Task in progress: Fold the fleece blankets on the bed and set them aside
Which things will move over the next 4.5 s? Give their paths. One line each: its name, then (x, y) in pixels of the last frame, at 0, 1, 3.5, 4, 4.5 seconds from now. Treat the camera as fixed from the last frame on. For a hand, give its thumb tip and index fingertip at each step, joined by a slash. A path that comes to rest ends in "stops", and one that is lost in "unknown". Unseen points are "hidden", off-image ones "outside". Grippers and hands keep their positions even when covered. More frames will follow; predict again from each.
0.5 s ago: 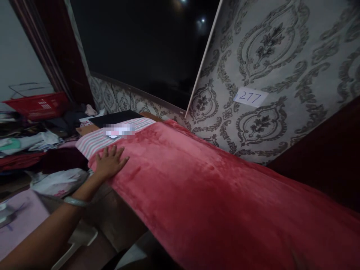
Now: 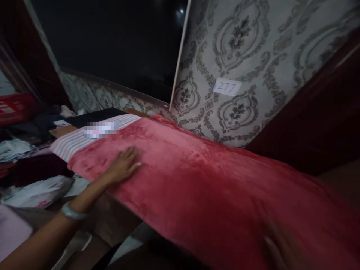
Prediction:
right hand: (251, 230)/(254, 203) outside/(199, 237) outside (325, 228)/(330, 220) (325, 207)/(331, 204)

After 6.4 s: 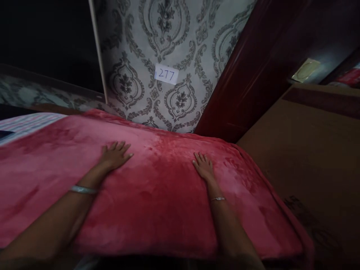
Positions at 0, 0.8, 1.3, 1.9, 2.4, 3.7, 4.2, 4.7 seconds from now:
left hand: (130, 153)/(128, 145) (160, 153)/(160, 145) (88, 133)/(83, 129) (72, 151)/(63, 143) unknown
right hand: (193, 160)/(195, 154) (193, 161)/(194, 154) (193, 164)/(194, 156) (193, 163)/(194, 156) (192, 162)/(193, 155) (219, 152)/(221, 149) (230, 157)/(234, 156) (185, 156)/(186, 150)

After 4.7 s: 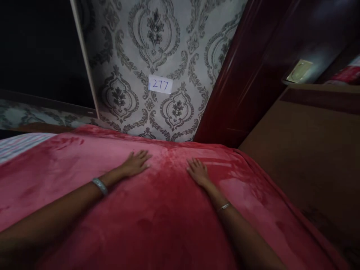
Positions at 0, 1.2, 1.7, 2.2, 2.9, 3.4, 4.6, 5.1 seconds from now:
red fleece blanket: (163, 199) (163, 199) (163, 199) (163, 199) (163, 199) hidden (172, 198) (160, 203)
right hand: (187, 168)/(188, 160) (255, 203)/(260, 196) (240, 205)/(242, 195) (181, 180)/(180, 168) (179, 184)/(178, 173) stops

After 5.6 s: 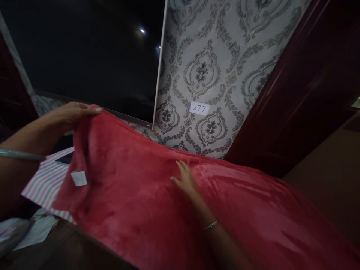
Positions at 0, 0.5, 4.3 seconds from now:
red fleece blanket: (194, 210) (195, 208) (237, 205)
left hand: (107, 111)/(100, 117) (101, 109)/(99, 114) (142, 145)/(137, 144)
right hand: (173, 177)/(176, 162) (177, 172)/(173, 169) (243, 179)/(246, 184)

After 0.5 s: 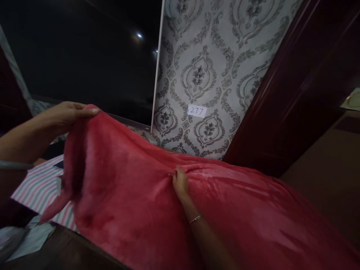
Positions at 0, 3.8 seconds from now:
red fleece blanket: (194, 210) (236, 205)
left hand: (99, 113)/(98, 118) (141, 149)/(136, 148)
right hand: (176, 174)/(172, 171) (240, 180)/(244, 184)

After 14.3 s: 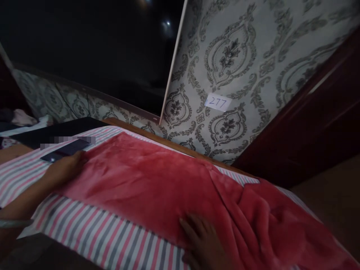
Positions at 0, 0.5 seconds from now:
red fleece blanket: (194, 191) (186, 197)
right hand: (186, 245)/(180, 220) (189, 242)/(178, 231)

